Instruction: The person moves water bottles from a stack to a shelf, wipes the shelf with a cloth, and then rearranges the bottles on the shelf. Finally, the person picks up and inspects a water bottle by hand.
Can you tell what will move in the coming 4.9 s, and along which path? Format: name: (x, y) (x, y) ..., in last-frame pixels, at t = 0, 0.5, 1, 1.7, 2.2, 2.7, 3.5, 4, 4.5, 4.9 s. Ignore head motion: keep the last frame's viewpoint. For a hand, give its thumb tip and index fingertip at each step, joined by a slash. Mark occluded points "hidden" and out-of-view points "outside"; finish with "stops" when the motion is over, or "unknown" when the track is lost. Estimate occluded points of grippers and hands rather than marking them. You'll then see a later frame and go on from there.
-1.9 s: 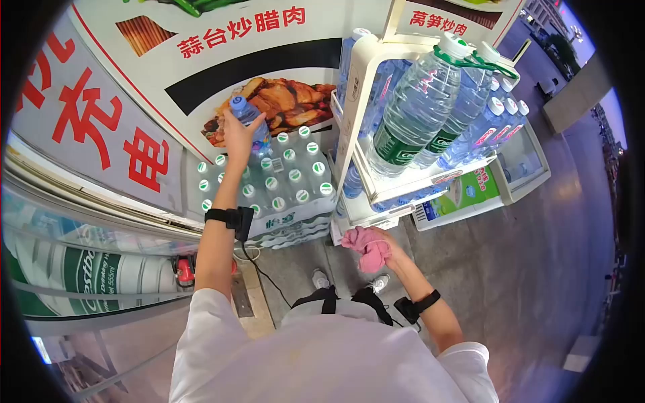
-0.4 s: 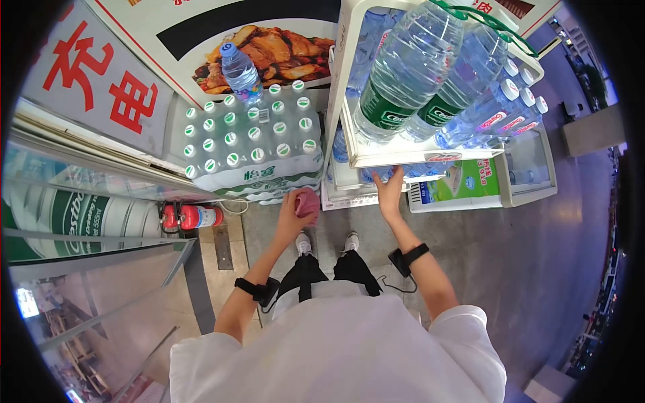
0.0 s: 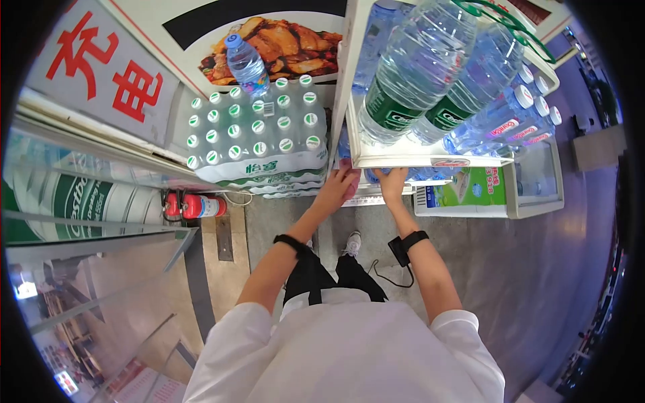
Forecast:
small blue water bottle: (377, 175) (380, 170) (388, 201) (270, 252) (193, 176) (211, 72) (216, 70) (226, 64) stops
small blue water bottle: hidden hidden hidden (415, 174) (405, 165) (409, 178) (295, 78) (293, 55) (290, 50) (289, 51)
left hand: (346, 194)/(356, 176) (363, 187)/(362, 176) (379, 220)/(381, 182) (283, 261)/(259, 242) (217, 182)/(184, 160) (226, 79)/(203, 67) (227, 77)/(211, 59) (234, 78)/(215, 58) (236, 79)/(214, 59) (236, 77)/(205, 57)
right hand: (375, 169)/(394, 154) (379, 176)/(392, 157) (387, 212)/(393, 188) (406, 179)/(429, 171) (400, 161)/(427, 156) (402, 190)/(420, 172) (267, 86)/(310, 50) (275, 56)/(303, 37) (274, 56)/(300, 29) (269, 59)/(301, 24)

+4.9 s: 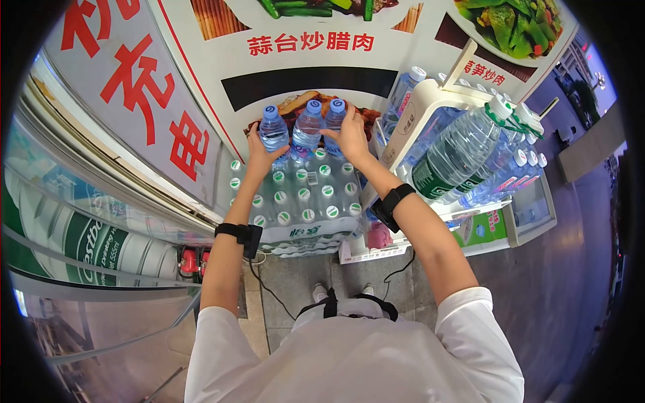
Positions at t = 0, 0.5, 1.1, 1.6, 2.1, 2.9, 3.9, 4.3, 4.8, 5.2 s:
small blue water bottle: hidden hidden (446, 223) (446, 220) (437, 257) (346, 288) (286, 208) (306, 153) (312, 151) (309, 159)
small blue water bottle: hidden hidden hidden hidden (484, 226) (448, 217) (413, 275) (354, 170) (340, 146) (340, 156)
left hand: (288, 147)/(256, 122) (298, 186)/(274, 170) (345, 254)/(345, 244) (353, 271)/(353, 262) (419, 279)/(424, 256) (366, 303)/(345, 283) (313, 221)/(278, 198) (320, 174)/(295, 148) (326, 174)/(293, 145) (326, 177)/(290, 145)
right hand: (321, 133)/(350, 103) (330, 216)/(328, 193) (442, 224)/(459, 217) (438, 220)/(454, 211) (440, 272)/(454, 249) (448, 215)/(464, 204) (411, 290)/(424, 257) (344, 182)/(369, 160) (323, 155)/(353, 133) (326, 165)/(358, 138)

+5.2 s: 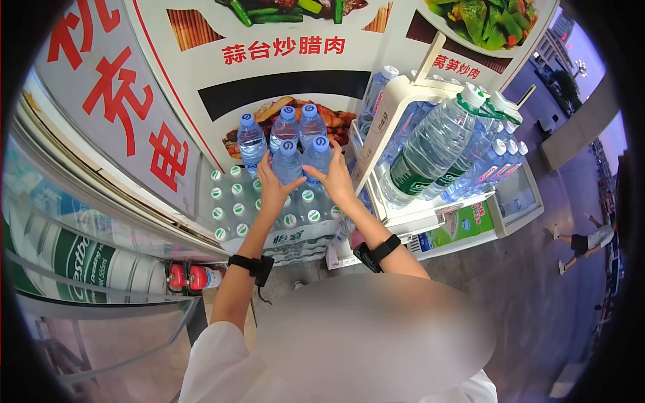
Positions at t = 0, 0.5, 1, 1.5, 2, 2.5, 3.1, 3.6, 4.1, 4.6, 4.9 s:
small blue water bottle: (317, 159) (314, 147) (317, 153) stops
small blue water bottle: hidden hidden hidden hidden hidden hidden (444, 224) (377, 275) (317, 166) (311, 175) (313, 168)
left hand: (305, 181)/(267, 151) (320, 171)/(325, 145) (326, 162)/(329, 138) (329, 164)/(331, 139) (333, 160)/(332, 130) (334, 161)/(332, 130) (330, 162)/(329, 128) (315, 157)/(320, 133) (303, 163)/(312, 137) (323, 170)/(317, 145) (334, 175)/(322, 146)
right hand: (304, 169)/(334, 141) (309, 157)/(331, 141) (366, 204)/(370, 183) unknown

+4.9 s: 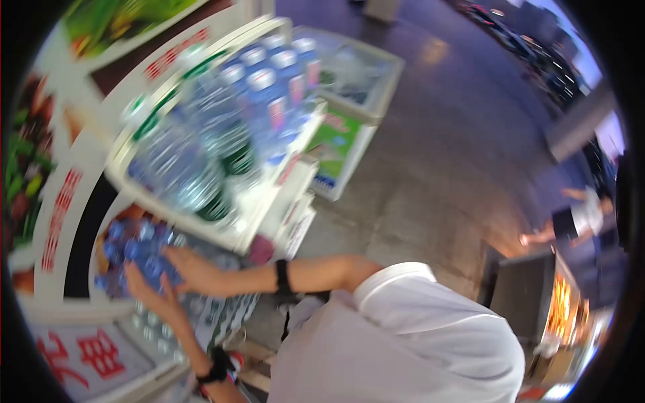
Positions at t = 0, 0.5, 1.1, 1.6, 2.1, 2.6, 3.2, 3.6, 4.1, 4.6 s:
small blue water bottle: (156, 270) (176, 269) stops
small blue water bottle: hidden hidden hidden (295, 183) (308, 249) (256, 344) (162, 350) (130, 303) (134, 301) (139, 304)
small blue water bottle: hidden hidden hidden hidden hidden hidden (290, 206) (303, 264) (180, 332) (157, 315)
left hand: (161, 272)/(133, 264) (176, 283)/(138, 281) (265, 280)/(259, 267) (299, 265)/(286, 251) (317, 264)/(288, 246) (276, 336)/(241, 349) (177, 338)/(152, 354) (145, 298)/(121, 307) (150, 298)/(125, 305) (163, 324)/(137, 329)
right hand: (178, 290)/(164, 247) (227, 309)/(212, 303) (275, 180)/(274, 169) (297, 192)/(292, 171) (318, 254)/(297, 232) (267, 197)/(262, 187) (298, 213)/(283, 193) (316, 273)/(296, 248) (192, 344)/(166, 312) (164, 321)/(143, 294)

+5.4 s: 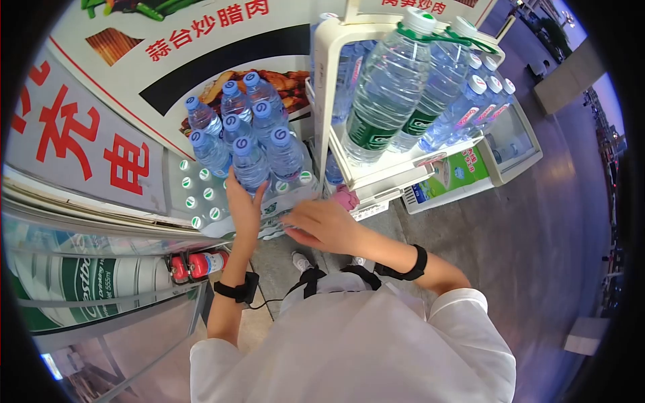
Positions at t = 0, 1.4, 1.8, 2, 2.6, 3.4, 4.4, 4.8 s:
small blue water bottle: hidden (386, 224) (304, 238) (259, 253) (194, 247) (171, 137) stops
small blue water bottle: hidden hidden hidden (334, 172) (342, 185) (229, 221) (193, 185) (196, 196)
left hand: (265, 184)/(233, 169) (371, 250)/(370, 217) (319, 253)/(291, 228) (284, 260)/(246, 243) (225, 246)/(186, 238) (190, 136)/(163, 134) (186, 146)/(167, 141) (174, 172)/(174, 168)
right hand: (291, 231)/(287, 218) (384, 240)/(388, 209) (356, 212)/(361, 191) (332, 179)/(336, 166) (349, 202)/(346, 184) (228, 240)/(226, 196) (201, 201)/(209, 162) (208, 210)/(203, 178)

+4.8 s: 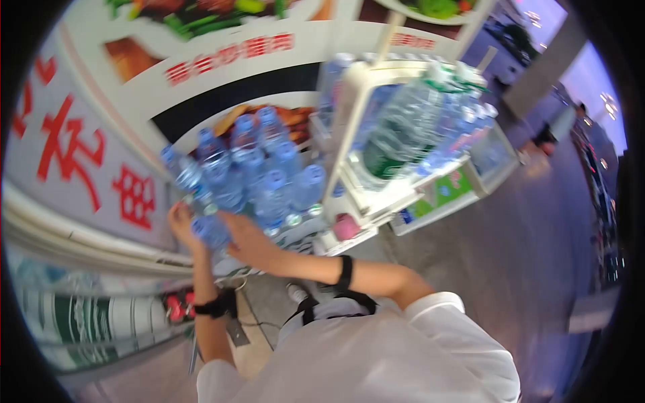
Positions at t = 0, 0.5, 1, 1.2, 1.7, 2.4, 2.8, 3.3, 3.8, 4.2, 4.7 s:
small blue water bottle: (212, 232) (234, 212) (241, 216) stops
small blue water bottle: hidden hidden hidden hidden hidden (339, 192) (381, 253) (360, 314) (340, 348) (277, 337) (187, 221)
small blue water bottle: hidden hidden hidden hidden hidden hidden (351, 208) (366, 212) (380, 216) (392, 219) (323, 306)
left hand: (183, 206)/(182, 203) (228, 230)/(224, 217) (266, 232)/(220, 218) (268, 235)/(221, 221) (306, 282)/(283, 282) (343, 317)/(334, 314) (383, 279)/(366, 269) (372, 315)/(348, 313) (356, 342)/(332, 352) (299, 329)/(262, 338) (210, 226)/(177, 222)
right hand: (228, 246)/(223, 212) (234, 232)/(245, 193) (316, 232)/(329, 214) (327, 260)/(325, 243) (357, 198)/(357, 186) (338, 199)/(343, 183) (387, 264)/(385, 247) (368, 195)/(368, 187) (354, 186)/(353, 179) (394, 222)/(386, 210) (337, 307)/(330, 278)

